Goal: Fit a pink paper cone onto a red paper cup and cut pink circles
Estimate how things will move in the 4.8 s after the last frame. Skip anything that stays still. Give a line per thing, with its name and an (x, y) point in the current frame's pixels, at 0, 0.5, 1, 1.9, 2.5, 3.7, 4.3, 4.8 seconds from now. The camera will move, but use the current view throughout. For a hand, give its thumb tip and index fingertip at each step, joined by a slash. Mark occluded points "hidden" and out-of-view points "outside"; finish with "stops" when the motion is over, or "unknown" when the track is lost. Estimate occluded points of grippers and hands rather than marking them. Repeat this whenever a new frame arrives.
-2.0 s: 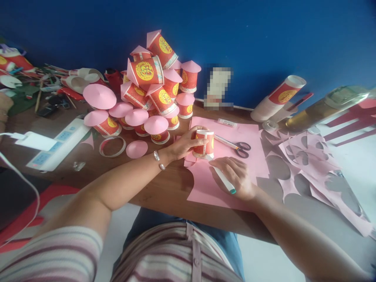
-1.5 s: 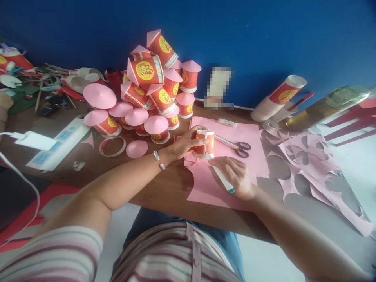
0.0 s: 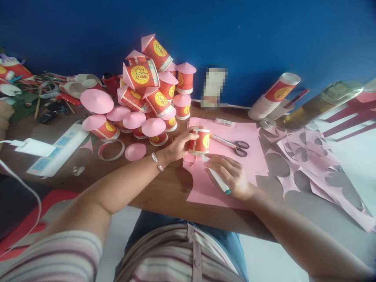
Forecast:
white marker with teal end: (219, 181) (217, 183) (218, 184) (219, 183) (233, 157) (229, 151) (222, 159) (245, 162)
left hand: (198, 137)/(205, 131) (204, 138)/(209, 133) (203, 139)/(207, 132) (201, 139)/(208, 132) (205, 142)/(211, 137) (205, 140)/(207, 135) (210, 158)/(215, 139) (207, 149)/(214, 136)
right hand: (214, 172)/(204, 165) (214, 173)/(201, 167) (214, 174)/(201, 168) (215, 174)/(204, 167) (225, 155)/(217, 148) (221, 145)/(218, 139) (215, 155)/(211, 146) (230, 150)/(223, 143)

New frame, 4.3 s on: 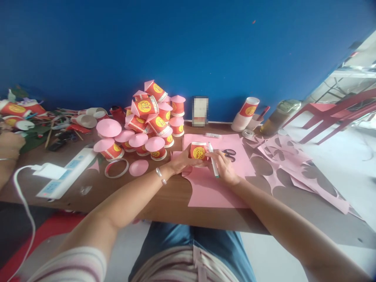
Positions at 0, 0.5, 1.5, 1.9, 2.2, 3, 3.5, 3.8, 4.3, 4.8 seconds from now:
white marker with teal end: (214, 163) (230, 161) (224, 169) (220, 172) (220, 172) (219, 173) (219, 171) (220, 171) (218, 173) (222, 172)
left hand: (203, 163)/(206, 148) (201, 156)/(205, 146) (208, 159)/(204, 146) stops
right hand: (208, 161)/(204, 153) (218, 154)/(212, 150) (209, 160)/(209, 159) (208, 161)/(207, 162) (209, 161)/(207, 163) (208, 163)/(205, 164) (209, 161)/(206, 161) (210, 161)/(208, 162) (209, 163)/(204, 163) (211, 162)/(208, 163)

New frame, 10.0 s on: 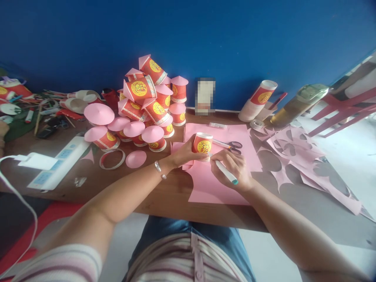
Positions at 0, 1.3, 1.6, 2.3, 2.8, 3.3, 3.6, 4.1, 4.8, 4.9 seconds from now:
white marker with teal end: (226, 172) (222, 171) (221, 171) (222, 171) (221, 174) (226, 162) (226, 151) (221, 151) stops
left hand: (209, 156)/(206, 139) (212, 158)/(206, 141) (212, 158)/(206, 140) (213, 159)/(207, 141) (213, 161)/(208, 141) (208, 153)/(206, 137) (206, 150)/(205, 134) (207, 149)/(207, 135) (200, 142)/(206, 134) (201, 143)/(207, 136)
right hand: (214, 159)/(212, 163) (211, 159)/(209, 161) (210, 160)/(207, 162) (212, 160)/(207, 159) (209, 161)/(206, 160) (216, 155)/(211, 150) (218, 147)/(215, 141) (210, 153)/(211, 141) (208, 154)/(213, 138) (207, 154)/(214, 137)

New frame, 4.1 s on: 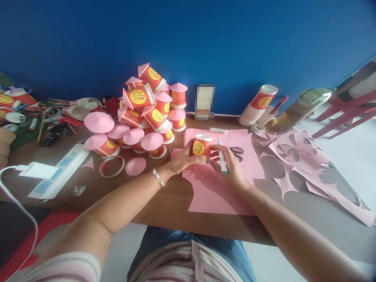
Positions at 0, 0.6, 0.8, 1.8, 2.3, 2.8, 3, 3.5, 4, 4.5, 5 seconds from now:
white marker with teal end: (222, 158) (225, 158) (224, 158) (216, 166) (232, 177) (226, 178) (224, 178) (221, 176) (222, 177) (221, 177) (226, 177)
left hand: (207, 157)/(207, 142) (200, 150)/(206, 141) (200, 151)/(208, 143) (208, 158)/(210, 146) (209, 161)/(206, 146) stops
right hand: (210, 160)/(211, 148) (209, 161)/(213, 145) (207, 162)/(214, 145) (213, 163)/(204, 155) (217, 165)/(210, 157) (214, 168)/(209, 165) (213, 168)/(208, 164) (215, 166)/(208, 162) (214, 166)/(209, 164) (213, 168)/(208, 164) (214, 166)/(210, 162)

